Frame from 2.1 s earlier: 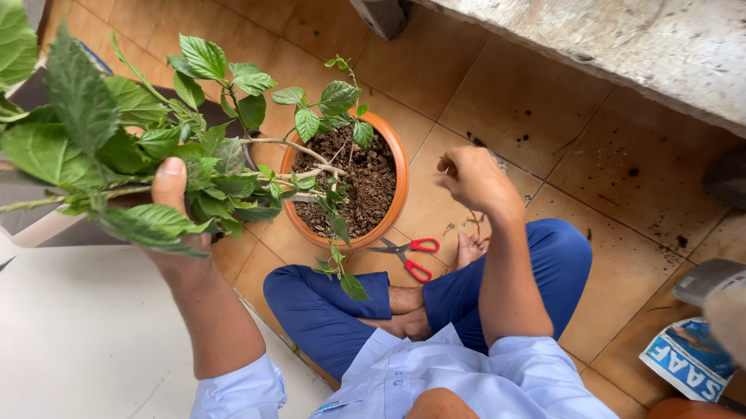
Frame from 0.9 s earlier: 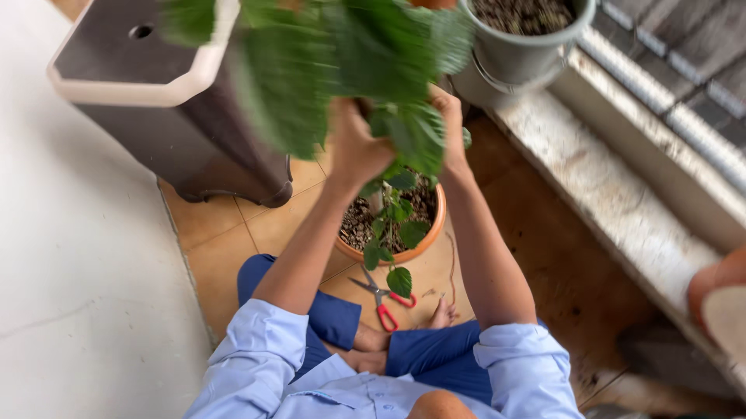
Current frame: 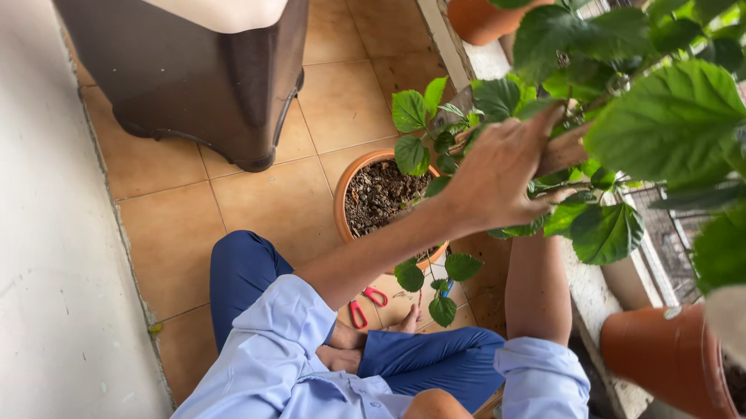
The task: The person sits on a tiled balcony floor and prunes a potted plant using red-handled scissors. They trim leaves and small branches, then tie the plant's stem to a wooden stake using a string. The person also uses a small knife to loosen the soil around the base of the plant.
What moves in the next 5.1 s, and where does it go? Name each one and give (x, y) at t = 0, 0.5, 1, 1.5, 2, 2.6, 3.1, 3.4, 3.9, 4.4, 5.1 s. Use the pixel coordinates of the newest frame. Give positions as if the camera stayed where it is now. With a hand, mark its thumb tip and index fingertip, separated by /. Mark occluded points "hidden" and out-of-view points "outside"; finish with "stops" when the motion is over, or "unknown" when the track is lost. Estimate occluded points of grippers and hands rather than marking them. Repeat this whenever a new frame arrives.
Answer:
leafy plant in orange pot with wooden stake: (410, 196) (424, 190) (437, 195) (443, 196) (439, 199) (445, 199) (445, 200) (442, 201) (440, 198) (441, 201) (445, 202)
piece of brown string: hidden hidden hidden (513, 150) (511, 148) (491, 158) hidden hidden hidden hidden (475, 168)
left hand: (559, 200)/(562, 104) (462, 134)/(463, 112) (454, 134)/(453, 131) (463, 146)/(461, 143) (461, 147)/(459, 142) (453, 152)/(451, 145) (444, 162)/(442, 160) (443, 166)/(443, 167) (450, 162)/(450, 162) (466, 171)/(462, 171) (463, 167)/(465, 171)
right hand: (520, 129)/(527, 111) (493, 143)/(500, 117) (498, 142)/(511, 113) (511, 155)/(512, 148) (538, 158)/(520, 153) (501, 222)/(510, 207) (506, 179)/(511, 180) (502, 173)/(505, 174) (501, 186)/(510, 187) (505, 165)/(508, 177) (496, 192)/(504, 189)

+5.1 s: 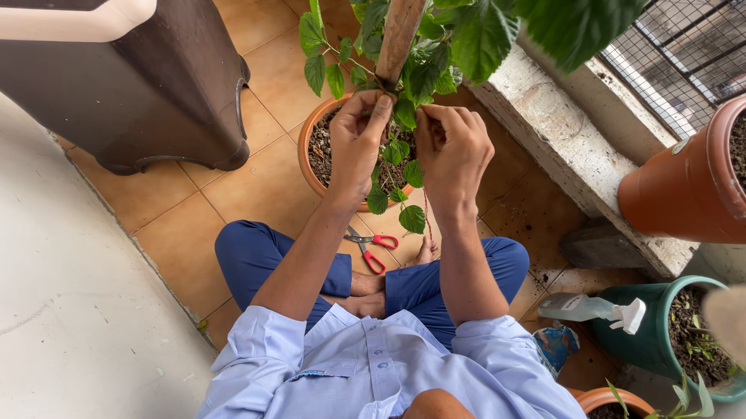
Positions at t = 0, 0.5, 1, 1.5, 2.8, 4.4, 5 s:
leafy plant in orange pot with wooden stake: (379, 140) (379, 140) (368, 139) (383, 139) (408, 147) (389, 145) (396, 154)
piece of brown string: (396, 95) (387, 82) (394, 75) (398, 79) hidden (406, 72) (410, 87)
left hand: (386, 98)/(392, 102) (378, 91)/(381, 90) (398, 94)/(405, 82) (391, 97)/(401, 96) (379, 125)/(379, 116) (392, 83)/(399, 80) (405, 94)/(407, 90)
right hand: (422, 113)/(429, 107) (415, 118)/(417, 103) (435, 65)/(427, 64) (440, 71)/(444, 70) (410, 102)/(425, 92) (433, 74)/(428, 69) (425, 82)/(424, 75)

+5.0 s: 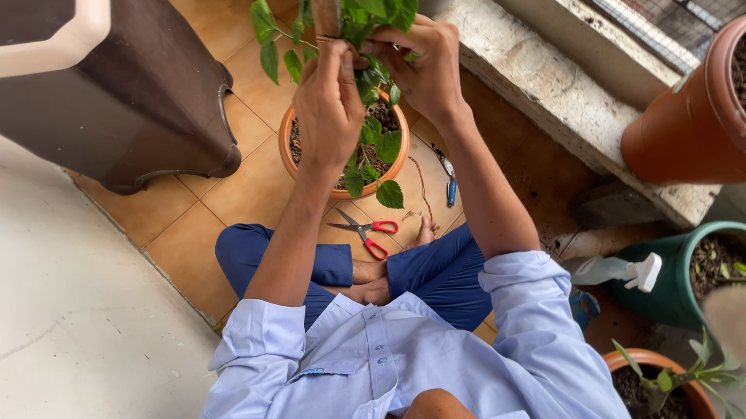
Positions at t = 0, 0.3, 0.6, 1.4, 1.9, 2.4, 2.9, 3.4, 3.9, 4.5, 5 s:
leafy plant in orange pot with wooden stake: (356, 122) (389, 124) (393, 131) (383, 123) (372, 118) (374, 116) (363, 117) (374, 118) (375, 117) (386, 118) (388, 128)
piece of brown string: (356, 49) (360, 51) (364, 54) (375, 61) (396, 63) (388, 52) (386, 53) (380, 51) hidden hidden hidden
left hand: (347, 56)/(349, 51) (374, 66)/(370, 64) (375, 70)/(371, 68) (352, 54)/(355, 48) (374, 62)/(380, 48) (376, 53)/(379, 29) (384, 50)/(382, 37) (375, 69)/(376, 59) (378, 72)/(378, 62) (371, 64)/(367, 53) (370, 55)/(363, 52)

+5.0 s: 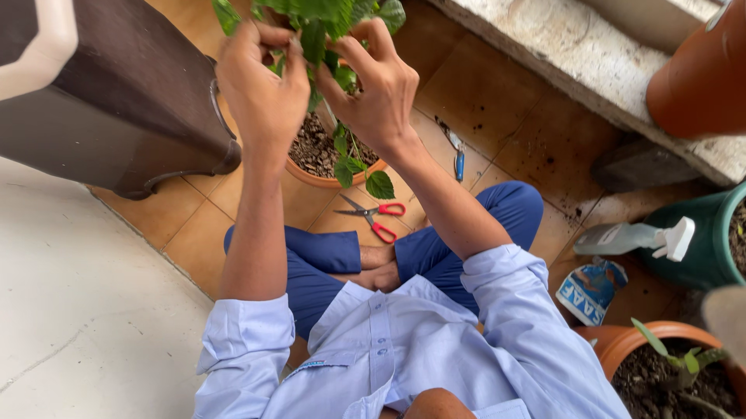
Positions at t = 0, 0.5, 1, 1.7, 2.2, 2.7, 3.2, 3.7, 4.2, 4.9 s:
leafy plant in orange pot with wooden stake: (329, 116) (321, 118) (304, 118) (298, 110) (305, 114) (306, 112) (305, 121) (300, 122) (279, 125) (281, 116)
piece of brown string: hidden hidden hidden hidden hidden hidden (301, 38) (285, 29) hidden hidden
left hand: (295, 40)/(285, 38) (292, 41)/(282, 40) (286, 37)/(277, 35) (283, 38)/(270, 36) (294, 42)/(283, 32) (293, 44)/(279, 31) (290, 39)/(251, 19) (293, 39)/(247, 11) (272, 24)/(239, 12) (269, 28)/(253, 17)
right hand: (323, 62)/(329, 43) (309, 64)/(324, 38) (312, 40)/(311, 19) (324, 39)/(325, 18) (327, 30)/(330, 28) (328, 32)/(326, 18) (320, 40)/(314, 33) (317, 34)/(313, 26) (309, 26)/(311, 18) (307, 22)/(310, 12)

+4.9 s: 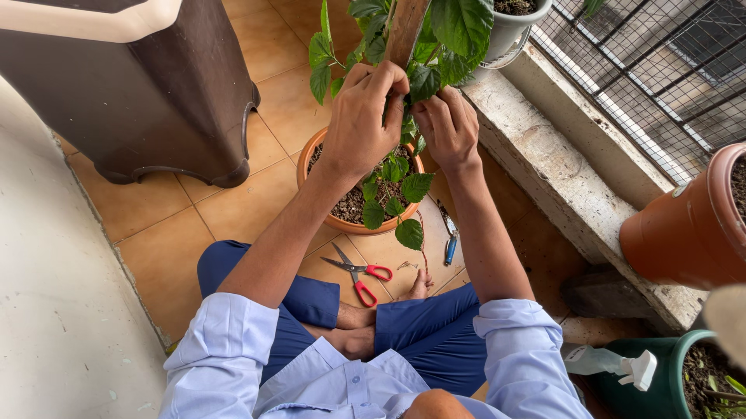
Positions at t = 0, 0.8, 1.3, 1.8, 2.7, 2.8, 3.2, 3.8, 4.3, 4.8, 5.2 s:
leafy plant in orange pot with wooden stake: (371, 161) (368, 168) (371, 164) (372, 167) (372, 163) (373, 162) (374, 166) (376, 168) (365, 176) stops
left hand: (399, 96)/(399, 86) (416, 73)/(424, 52) (410, 73)/(423, 53) (387, 75)/(436, 20) (398, 77)/(425, 50) (396, 75)/(425, 49) (394, 76)/(425, 46) (390, 80)/(414, 47) (399, 107)/(415, 90) (447, 351)/(460, 371) (370, 350)/(374, 339)
right hand: (416, 102)/(425, 97) (420, 93)/(423, 94) (432, 97)/(434, 96) (415, 100)/(423, 100) (421, 99)/(430, 94) (422, 99)/(432, 94) (426, 99)/(429, 94) (426, 101)/(429, 95) (462, 132)/(462, 120) (450, 176)/(454, 170) (418, 256)/(421, 252)

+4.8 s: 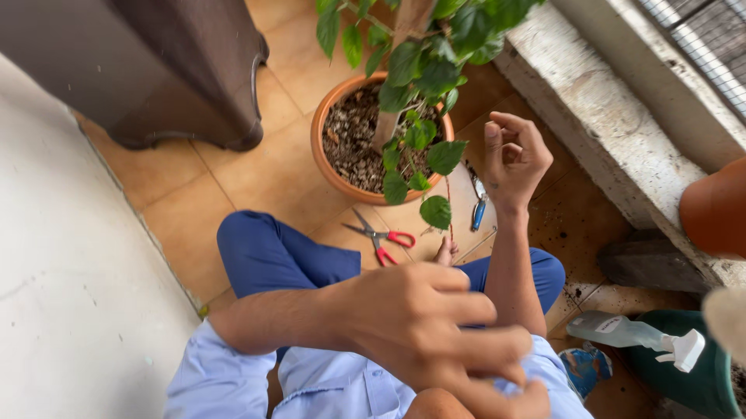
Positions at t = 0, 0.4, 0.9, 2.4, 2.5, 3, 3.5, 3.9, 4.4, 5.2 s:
red-handled scissors: (379, 239) (379, 239) (366, 240) (373, 222) stops
small blue-handled knife: (479, 201) (479, 201) (479, 201) (497, 197) (491, 196) (432, 179) (438, 175) (435, 175) (438, 199) (416, 189)
small dry brown leaf: hidden hidden (351, 121) (351, 121) (351, 121) (351, 121) (381, 156) (330, 166) (280, 177) (280, 177)
left hand: (493, 352)/(511, 380) (399, 335)/(405, 326) (332, 200)/(317, 164) (418, 180)/(408, 167) (374, 158)/(360, 150) (333, 143)/(320, 145) (379, 184)/(376, 172) (307, 167)/(303, 164) (342, 151)/(345, 153) (387, 165)/(385, 153)
right hand: (488, 125)/(493, 118) (439, 211)/(443, 206) (365, 262)/(376, 237) (500, 194)/(500, 201) (491, 193)/(491, 200) (438, 175)/(447, 178) (439, 171)/(452, 175) (440, 172)/(451, 176) (427, 181)/(433, 196) (398, 172)/(405, 186)

